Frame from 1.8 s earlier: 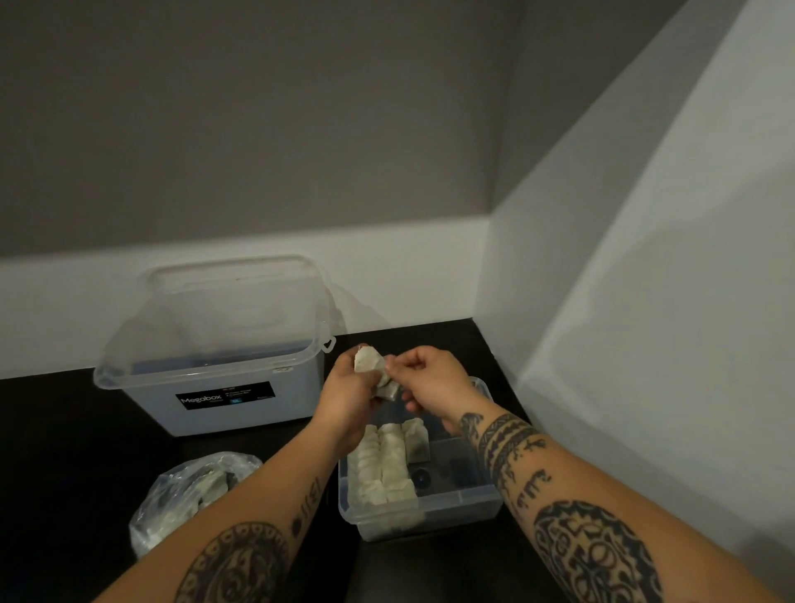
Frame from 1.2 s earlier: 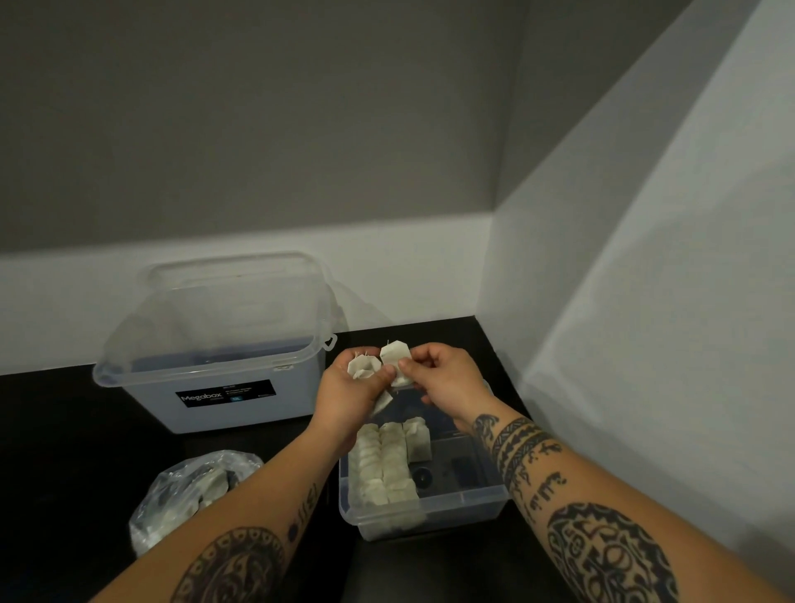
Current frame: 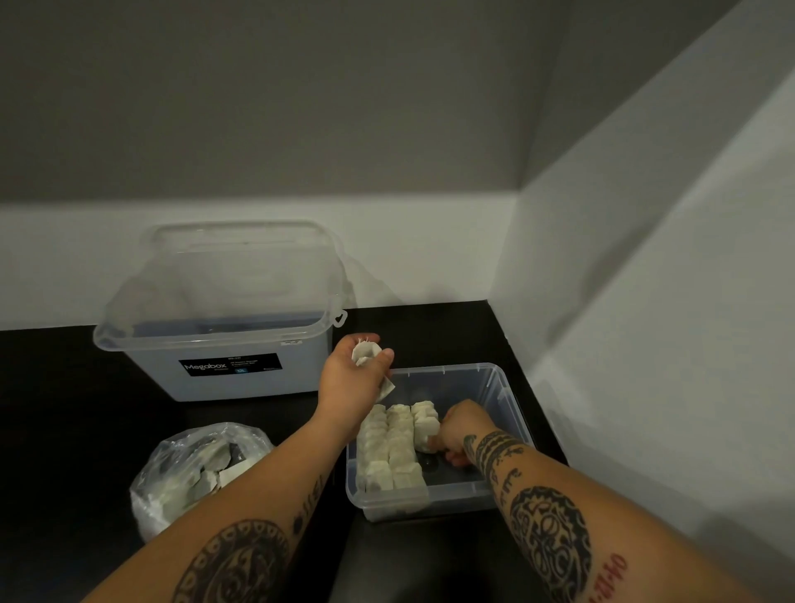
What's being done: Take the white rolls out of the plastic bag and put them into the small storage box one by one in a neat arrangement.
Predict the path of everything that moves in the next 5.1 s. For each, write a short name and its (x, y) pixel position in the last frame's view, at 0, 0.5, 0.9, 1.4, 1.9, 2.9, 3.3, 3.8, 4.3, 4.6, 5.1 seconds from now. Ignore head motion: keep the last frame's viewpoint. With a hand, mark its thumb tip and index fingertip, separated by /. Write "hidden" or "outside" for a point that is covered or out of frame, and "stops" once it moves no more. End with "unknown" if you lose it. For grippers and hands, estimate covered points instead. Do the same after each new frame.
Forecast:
bunch of white rolls: (366, 357) (356, 350) (358, 333) (353, 332) (373, 347) (360, 354) (368, 352) (392, 357) (375, 347) (376, 346) (371, 357)
white roll: hidden hidden (391, 362) (410, 334) (417, 356) (427, 445) (429, 446) (434, 449) (434, 449) (434, 449) hidden
white roll: hidden hidden hidden hidden hidden hidden hidden hidden (410, 353) (421, 354) (434, 426)
left hand: (387, 347)/(376, 334) (374, 342)/(369, 335) (375, 325)/(377, 317) (386, 322)/(379, 319) (407, 354)/(394, 330) (388, 349)/(368, 326) (382, 357)/(370, 327) (402, 360)/(378, 326) (411, 352)/(401, 336) (402, 352)/(401, 344) (381, 351)/(390, 348)
right hand: (433, 438)/(443, 435) (436, 423)/(447, 422) (387, 363)/(391, 365) (409, 346)/(411, 341) (417, 350)/(415, 338) (432, 438)/(441, 434) (435, 432)/(444, 428) (438, 352)/(438, 349) (420, 356)/(422, 348) (429, 353)/(430, 343) (449, 425)/(448, 423)

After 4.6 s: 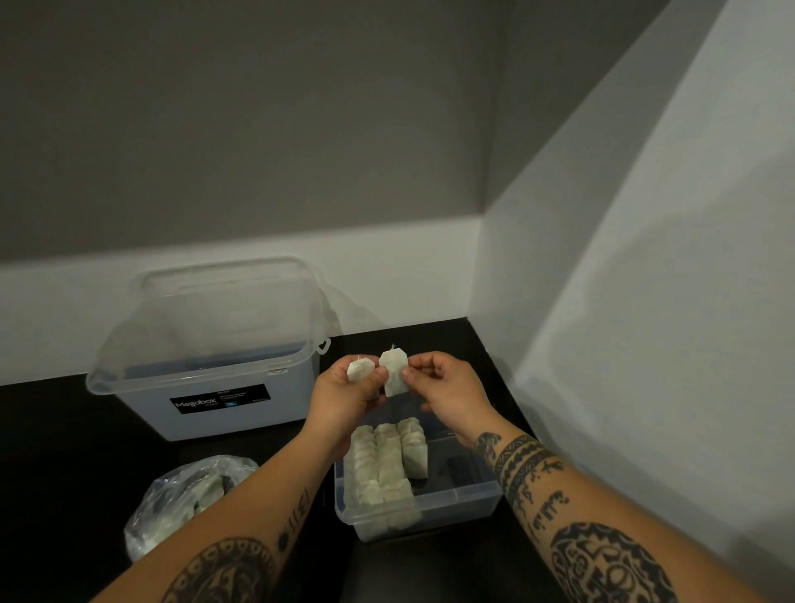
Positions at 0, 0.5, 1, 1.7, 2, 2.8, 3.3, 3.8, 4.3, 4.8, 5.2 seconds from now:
bunch of white rolls: (360, 369) (354, 380) (354, 381) (379, 378) (403, 404) (418, 465) (418, 465) (406, 469) stops
white roll: (395, 370) (418, 440) (415, 464) (418, 468) (418, 468) hidden hidden hidden hidden hidden hidden
left hand: (381, 371)/(379, 363) (361, 371)/(370, 369) (362, 371)/(369, 369) (379, 372)/(386, 366) (377, 377)/(381, 364) (348, 411)/(347, 383) (347, 411)/(346, 382) (353, 407)/(346, 380) (257, 393)/(265, 383) (180, 512)/(184, 503) (149, 537)/(176, 503)
right hand: (404, 369)/(405, 360) (432, 438)/(432, 436) (424, 471)/(430, 461) (392, 393)/(393, 378) (407, 406)/(408, 402) (425, 469)/(432, 461) (422, 468)/(433, 460) (427, 439)/(434, 438) (303, 405)/(305, 399) (213, 528)/(210, 516) (198, 562)/(195, 542)

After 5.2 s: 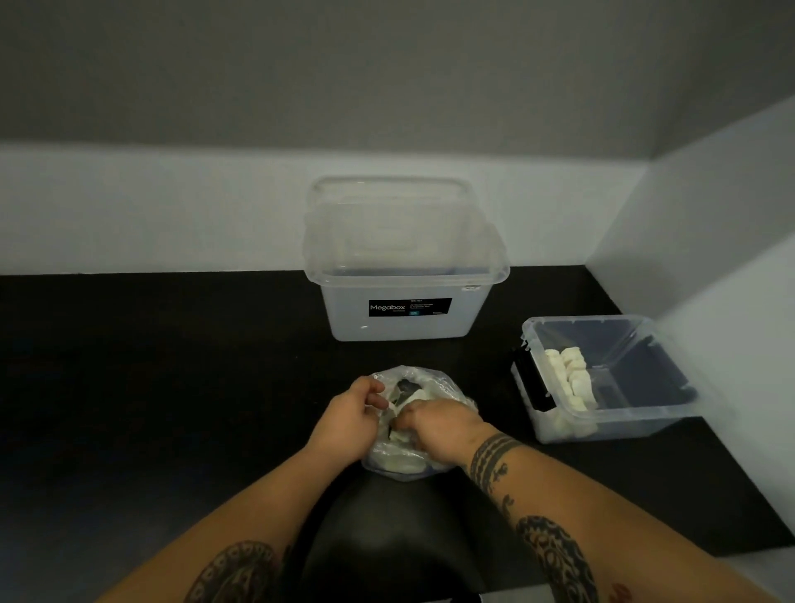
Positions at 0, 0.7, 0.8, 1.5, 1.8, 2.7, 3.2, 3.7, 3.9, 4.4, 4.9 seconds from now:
bunch of white rolls: hidden (416, 372) (413, 373) (403, 368) (395, 363) (371, 361) (383, 365) (371, 358) (372, 363) (356, 356) (359, 367)
white roll: hidden hidden hidden hidden hidden (397, 396) (421, 366) (409, 358) (411, 369) hidden hidden
left hand: (368, 413)/(384, 389) (402, 375)/(409, 367) (404, 378)/(409, 370) (396, 351)/(398, 365) (384, 350)/(398, 349) (377, 363)/(384, 341) (413, 367)/(413, 373) (398, 357)/(398, 357) (383, 335)/(404, 357) (373, 328)/(382, 340) (383, 353)/(384, 351)
right hand: (411, 437)/(394, 424) (417, 372)/(413, 374) (417, 374)/(415, 377) (408, 364)/(411, 363) (408, 357)/(408, 357) (404, 429)/(386, 410) (409, 385)/(407, 363) (417, 349)/(416, 346) (414, 350)/(408, 344) (409, 357)/(406, 360) (413, 409)/(408, 398)

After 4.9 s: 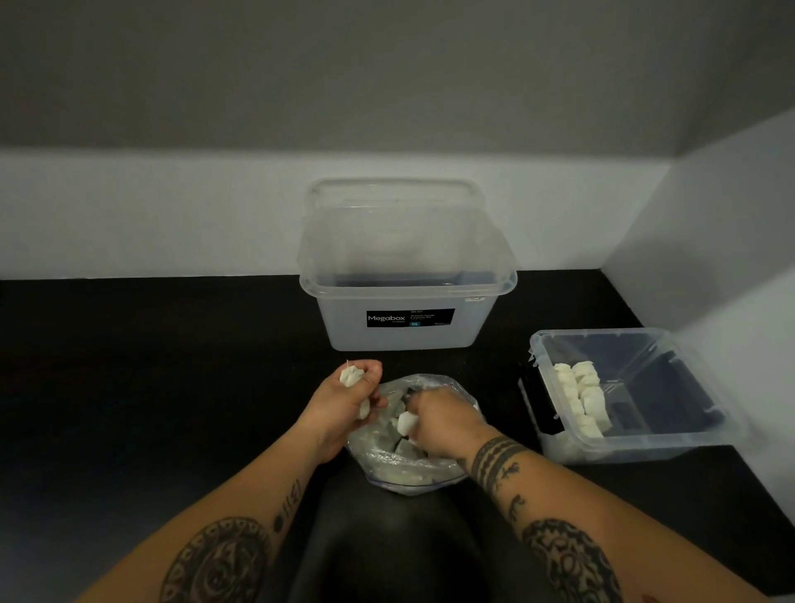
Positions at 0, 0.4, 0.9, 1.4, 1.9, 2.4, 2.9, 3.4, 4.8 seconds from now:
bunch of white rolls: (354, 383) (376, 386) (362, 382) (376, 399) (377, 378) (373, 380) (374, 387) (374, 381) (383, 365)
pair of white rolls: (407, 424) (417, 372) (421, 381) (420, 380) (403, 381) hidden hidden hidden hidden
small bunch of white rolls: hidden hidden hidden hidden hidden hidden hidden (426, 420) (453, 359)
left hand: (380, 369)/(382, 365) (408, 380)/(410, 382) (394, 383)/(393, 376) (380, 356)/(406, 373) (394, 343)/(411, 358) (381, 365)/(385, 358) (382, 378)/(388, 370) (389, 377)/(395, 365) (421, 359)/(406, 357)
right hand: (413, 427)/(408, 414) (408, 374)/(417, 378) (430, 367)/(428, 374) (422, 367)/(427, 366) (397, 360)/(396, 370) (412, 425)/(409, 420) (409, 467)/(407, 457) (413, 418)/(415, 409) (456, 331)/(440, 334)

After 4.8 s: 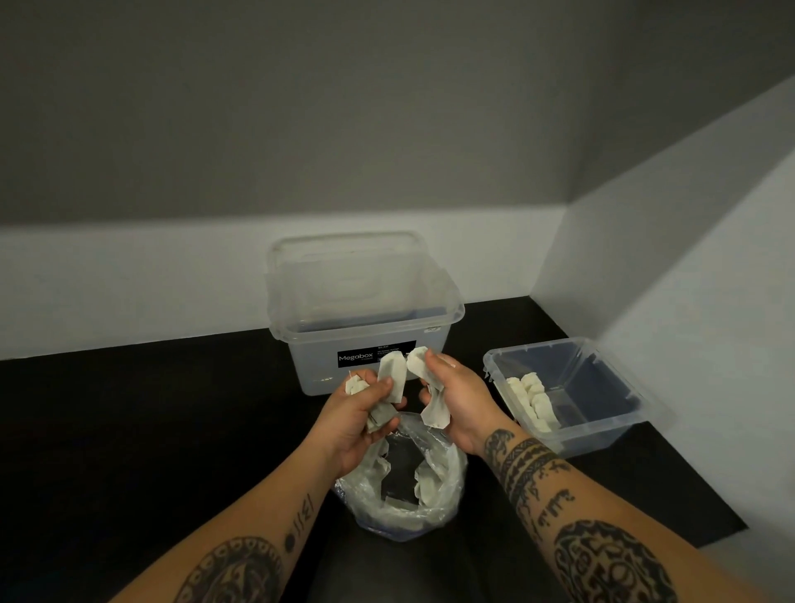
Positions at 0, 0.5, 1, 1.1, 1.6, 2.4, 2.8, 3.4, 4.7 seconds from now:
bunch of white rolls: (363, 394) (374, 386) (381, 378) (377, 380) (426, 385) (529, 344) (526, 345) (522, 348) (533, 347)
small bunch of white rolls: (422, 379) (415, 379) (409, 400) (423, 410) (459, 380) hidden hidden hidden hidden
white roll: hidden hidden hidden hidden hidden (562, 342) (560, 359) (551, 418) (559, 412)
left hand: (395, 383)/(382, 384) (411, 393)/(404, 373) (402, 370)/(405, 360) (391, 372)/(396, 361) (452, 370)/(451, 372) (550, 341)/(554, 343) (544, 342)/(550, 338) (536, 339)/(540, 337) (549, 347)/(536, 341)
right hand: (422, 355)/(408, 360) (406, 364)/(406, 362) (407, 356)/(391, 369) (422, 356)/(399, 368) (460, 375)/(466, 351) (555, 340)/(551, 336) (554, 355)/(552, 352) (552, 424)/(548, 417) (569, 373)/(557, 371)

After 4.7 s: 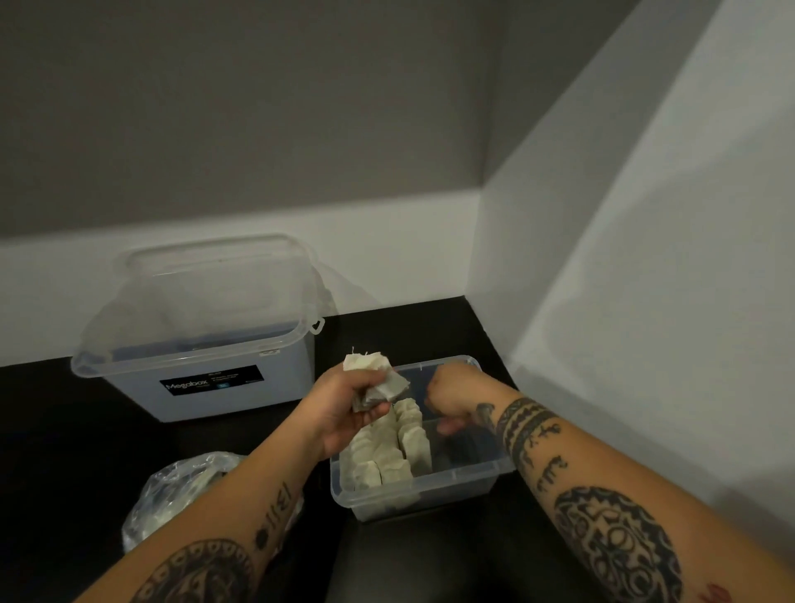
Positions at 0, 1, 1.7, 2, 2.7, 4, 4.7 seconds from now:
white roll: hidden (417, 443) (419, 461) (420, 460) hidden hidden hidden
white roll: hidden hidden hidden hidden (418, 416) (421, 466) (421, 466)
left hand: (386, 376)/(386, 366) (381, 371)/(378, 359) (386, 373)/(379, 360) (386, 379)/(380, 355) (390, 379)/(375, 353) (377, 389)/(371, 357) (397, 389)/(371, 352)
right hand: (434, 403)/(429, 398) (424, 445)/(420, 435) (422, 464)/(428, 451) (429, 424)/(426, 415) (414, 403)/(415, 403) (422, 397)/(416, 396) (386, 375)/(395, 363)

